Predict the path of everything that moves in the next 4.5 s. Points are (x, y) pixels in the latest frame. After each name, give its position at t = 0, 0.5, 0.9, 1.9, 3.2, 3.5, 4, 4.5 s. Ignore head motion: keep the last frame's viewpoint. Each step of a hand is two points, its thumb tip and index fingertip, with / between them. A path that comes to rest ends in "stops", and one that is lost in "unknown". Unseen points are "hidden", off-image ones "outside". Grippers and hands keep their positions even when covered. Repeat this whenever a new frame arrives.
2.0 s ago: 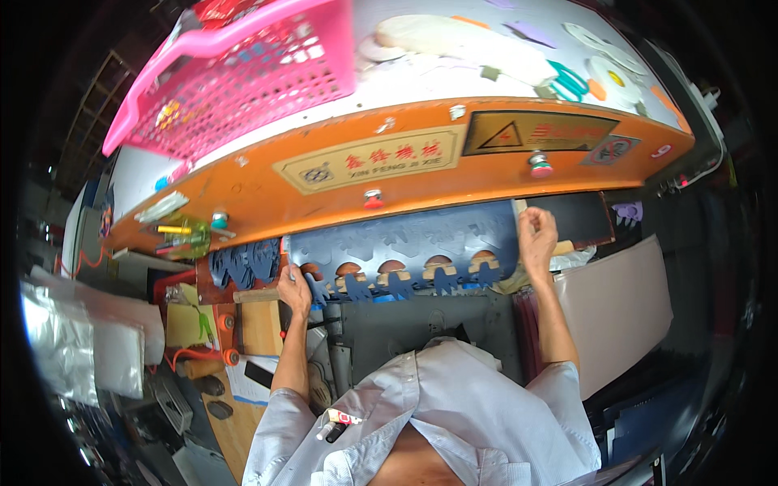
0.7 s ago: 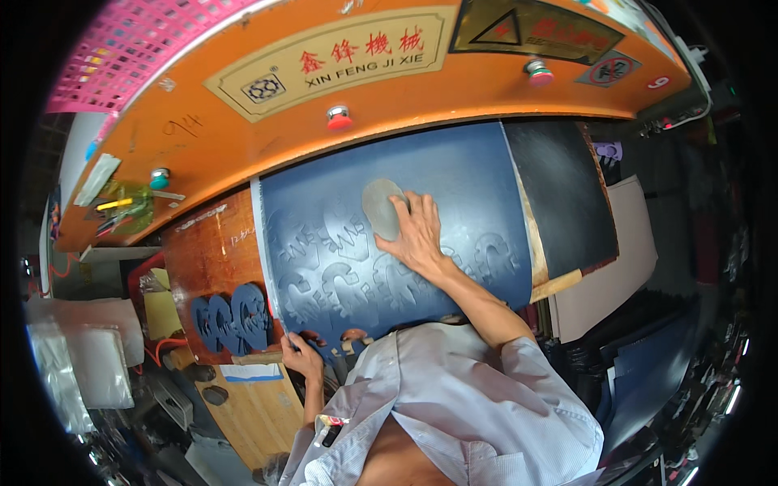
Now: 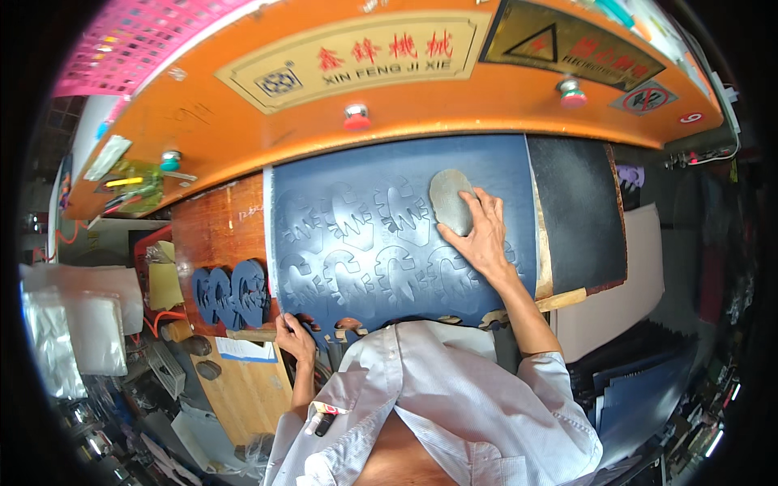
grey oval cutting die: (452, 202) (478, 168) (473, 181) (463, 209) hidden hidden hidden (515, 227)
large navy blue leather sheet: (401, 231) (415, 210) (420, 197) (418, 235) (388, 189) (376, 175) (380, 153) (367, 189)
reddish wooden sliding board: (399, 237) (414, 218) (417, 205) (416, 241) (418, 205) (426, 192) (420, 181) (405, 240)
left hand: (286, 313)/(297, 317) (278, 246)/(283, 250) (268, 220)/(274, 224) (290, 315)/(299, 316) (263, 246)/(269, 245) (259, 223)/(253, 220) (267, 219)/(261, 217) (393, 303)/(376, 283)
right hand: (448, 226)/(467, 196) (562, 136)/(565, 142) (534, 203)/(535, 212) (444, 237)/(470, 200) (562, 214)/(566, 212) (513, 212)/(529, 198) (509, 219)/(530, 204) (510, 265)/(535, 242)

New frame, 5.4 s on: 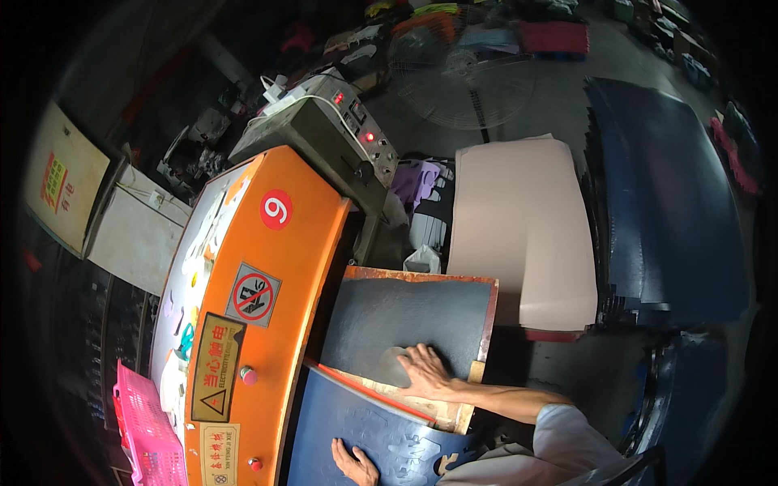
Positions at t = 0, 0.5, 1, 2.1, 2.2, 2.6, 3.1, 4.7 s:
large navy blue leather sheet: (371, 437) (371, 437) (386, 441) (389, 441) (387, 442) (386, 446) (381, 449) (364, 464)
bunch of navy blue leather cutouts: hidden hidden (394, 439) (399, 469) (402, 468) (279, 472) outside outside
left hand: (356, 448)/(339, 441) (358, 451)/(348, 445) (382, 445)/(392, 442) (404, 468)/(394, 459) (406, 469)/(394, 459) (273, 471)/(284, 469) outside outside
right hand: (400, 393)/(400, 357) (418, 440)/(439, 432) (427, 422)/(433, 432) (408, 450)/(416, 455) (409, 450)/(417, 456) (408, 462)/(413, 460) outside outside

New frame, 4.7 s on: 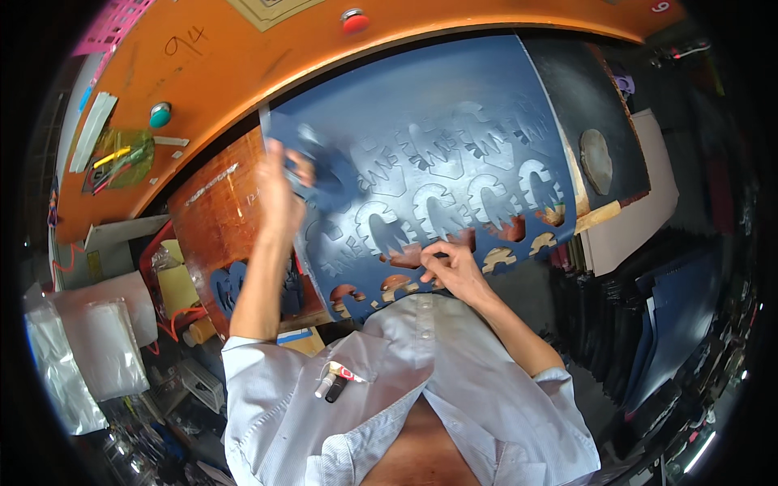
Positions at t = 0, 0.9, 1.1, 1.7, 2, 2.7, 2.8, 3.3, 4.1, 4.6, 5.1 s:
large navy blue leather sheet: (419, 170) (421, 158) (425, 161) (447, 157) (462, 158) (450, 152) (450, 163) (440, 150) (417, 154) (431, 166) (408, 166)
bunch of navy blue leather cutouts: (310, 168) (350, 249) (247, 159) (368, 157) (399, 149) (520, 140) (478, 99) (480, 222) (429, 239) (308, 137) (384, 243)
left hand: (284, 147)/(307, 172) (339, 256)/(341, 252) (221, 158)/(247, 170) (370, 160)/(370, 169) (402, 148)/(401, 162) (516, 137)/(513, 152) (463, 75)/(468, 104) (483, 259)/(503, 228) (427, 276)/(453, 240) (279, 131)/(309, 145) (385, 280)/(400, 245)
right hand: (425, 257)/(426, 257) (370, 286)/(365, 289) (384, 333)/(379, 326) (470, 246)/(470, 263) (508, 271)/(511, 271) (550, 216)/(544, 231) (551, 217)/(551, 225) (503, 246)/(504, 246) (455, 265)/(455, 262) (465, 255)/(470, 251) (409, 269)/(408, 268)

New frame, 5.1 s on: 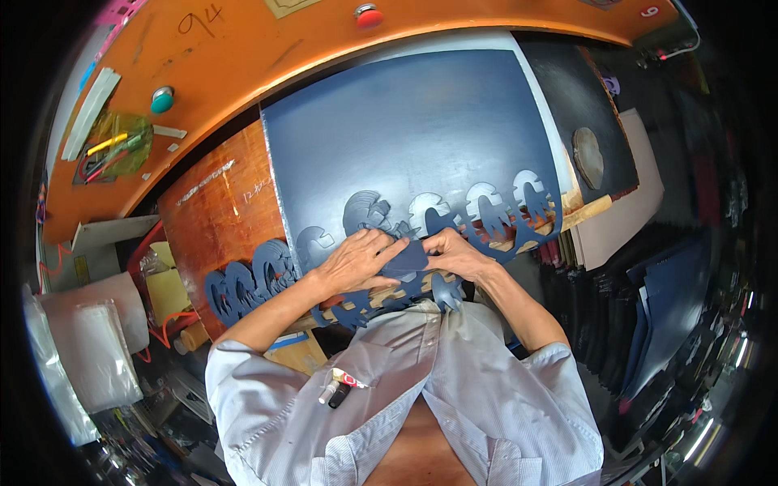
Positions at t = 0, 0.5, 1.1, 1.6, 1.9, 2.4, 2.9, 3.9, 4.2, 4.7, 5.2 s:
large navy blue leather sheet: (407, 164) (412, 173) (413, 168) (409, 160) (410, 148) (410, 148) (410, 148) (397, 157) (400, 160) (409, 166) (419, 161)
bunch of navy blue leather cutouts: (389, 239) (252, 159) (336, 252) (166, 217) (276, 230) (229, 304) (228, 299) (217, 295) (234, 303) (330, 299) (321, 288)
left hand: (390, 277)/(406, 241) (226, 148)/(249, 162) (353, 287)/(353, 249) (155, 219)/(182, 223) (240, 235)/(268, 237) (241, 325)/(226, 315) (241, 321)/(214, 310) (207, 301)/(202, 301) (233, 309)/(228, 302) (320, 310)/(297, 295) (318, 296)/(304, 288)
right hand: (415, 265)/(413, 265) (429, 265)/(433, 258) (367, 274)/(363, 275) (375, 295)/(374, 276) (330, 243)/(324, 208) (237, 282)/(223, 274) (245, 252)/(237, 252) (314, 264)/(306, 262) (345, 251)/(340, 249) (551, 193)/(562, 187) (560, 174)/(561, 192)

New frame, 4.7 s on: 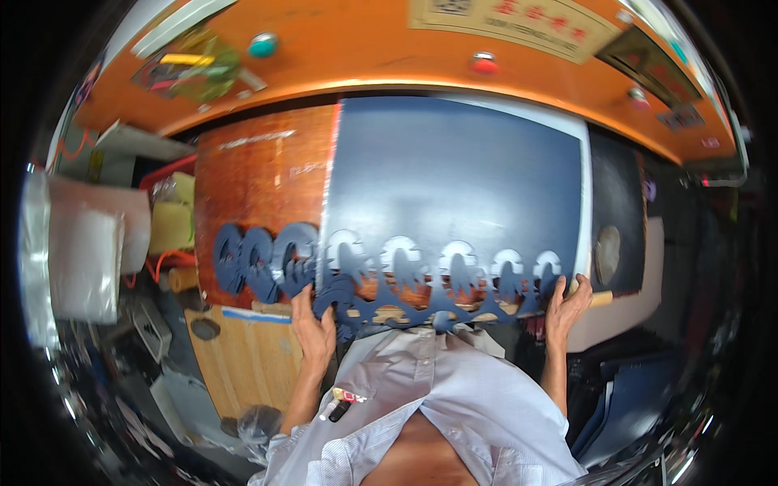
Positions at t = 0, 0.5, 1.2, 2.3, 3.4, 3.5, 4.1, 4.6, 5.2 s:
grey oval cutting die: (607, 254) (607, 254) (605, 245) (362, 199) hidden hidden hidden (367, 188) (419, 236)
large navy blue leather sheet: (450, 207) (461, 207) (466, 206) (456, 193) (467, 193) (464, 190) (462, 197) (461, 227) (450, 229)
reddish wooden sliding board: (425, 207) (425, 207) (425, 207) (425, 207) (436, 186) (437, 186) (436, 183) (435, 219) (423, 231)
bunch of navy blue leather cutouts: (337, 300) (331, 286) (341, 293) (360, 297) (345, 193) (345, 183) (349, 179) (353, 266) (348, 333)
left hand: (323, 307)/(308, 285) (325, 292)/(315, 280) (332, 294)/(324, 277) (353, 301)/(342, 288) (337, 200)/(329, 195) (337, 193)/(329, 190) (342, 184)/(332, 179) (344, 275)/(331, 264) (340, 337)/(330, 327)
right hand: (562, 278)/(573, 276) (575, 263)/(570, 279) (594, 260)/(614, 245) (356, 226)/(374, 187) (616, 163)/(613, 169) (577, 184)/(577, 189) (487, 216)/(490, 214) (385, 227)/(405, 193) (414, 277)/(430, 232)

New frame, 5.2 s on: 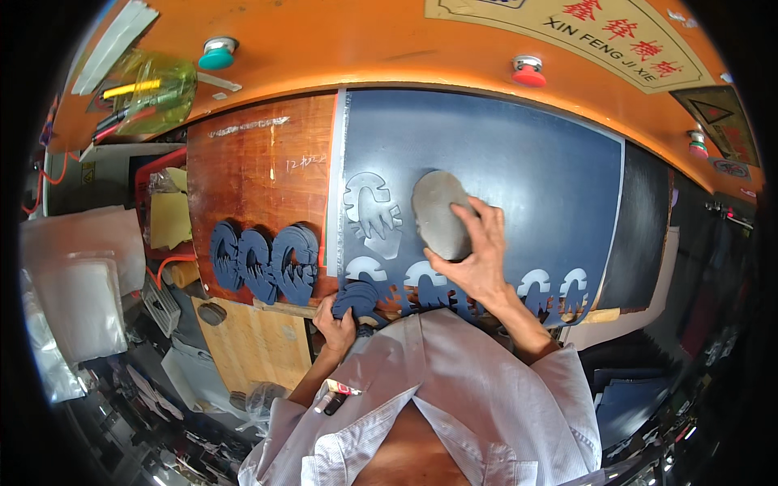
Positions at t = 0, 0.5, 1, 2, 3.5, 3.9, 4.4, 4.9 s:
grey oval cutting die: (442, 215) (474, 181) (474, 181) (474, 181) hidden hidden hidden hidden
large navy blue leather sheet: (474, 200) (492, 189) (502, 151) (492, 183) (501, 178) (500, 159) (502, 144) (489, 136)
reddish wooden sliding board: (444, 200) (460, 184) (485, 148) (469, 178) (486, 171) (501, 151) (509, 138) (477, 132)
bunch of navy blue leather cutouts: (356, 301) (355, 224) (347, 134) (355, 196) (353, 161) (340, 123) (336, 109) (363, 107)
left hand: (348, 306)/(338, 295) (344, 230)/(338, 225) (341, 142)/(330, 136) (345, 204)/(338, 201) (346, 170)/(337, 165) (335, 126)/(331, 118) (332, 111)/(322, 100) (356, 117)/(346, 112)
right hand: (430, 250)/(452, 203) (564, 154)/(565, 149) (637, 170)/(634, 171) (546, 215)/(555, 211) (662, 161)/(659, 164) (675, 161)/(671, 173) (515, 138)/(529, 136) (527, 149)/(539, 145)

